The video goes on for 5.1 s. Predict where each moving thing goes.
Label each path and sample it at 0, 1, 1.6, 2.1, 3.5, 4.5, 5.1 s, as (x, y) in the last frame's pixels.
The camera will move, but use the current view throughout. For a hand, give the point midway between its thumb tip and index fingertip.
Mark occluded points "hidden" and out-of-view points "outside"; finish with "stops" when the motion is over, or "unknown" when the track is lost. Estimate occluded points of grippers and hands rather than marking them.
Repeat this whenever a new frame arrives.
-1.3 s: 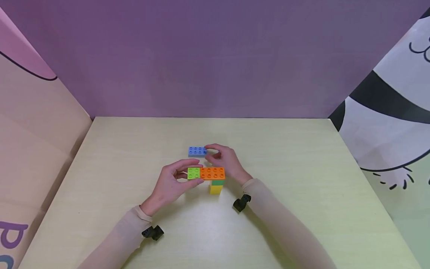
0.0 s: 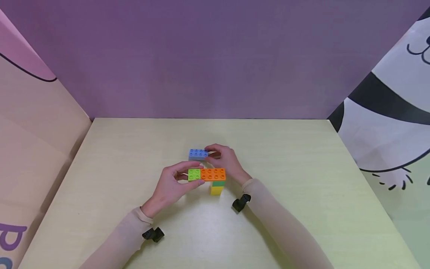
long blue toy brick: (198, 155) (206, 150) (209, 152) (207, 160) (202, 170) stops
right hand: (213, 154) (222, 152) (226, 155) (225, 161) (219, 172) stops

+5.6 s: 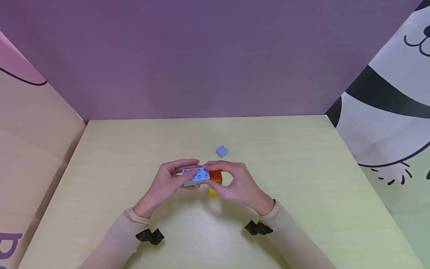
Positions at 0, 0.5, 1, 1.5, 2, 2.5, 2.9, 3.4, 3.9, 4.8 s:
small square light blue toy brick: (222, 151) (222, 151) (222, 151) (222, 151) (222, 151) (222, 151) (222, 151) (221, 152) (221, 154) (219, 164)
left hand: (207, 166) (209, 167) (214, 173) stops
right hand: (213, 176) (216, 175) (217, 175) (217, 175) (231, 152) (232, 148) (228, 150) (228, 152) (229, 154) (228, 163)

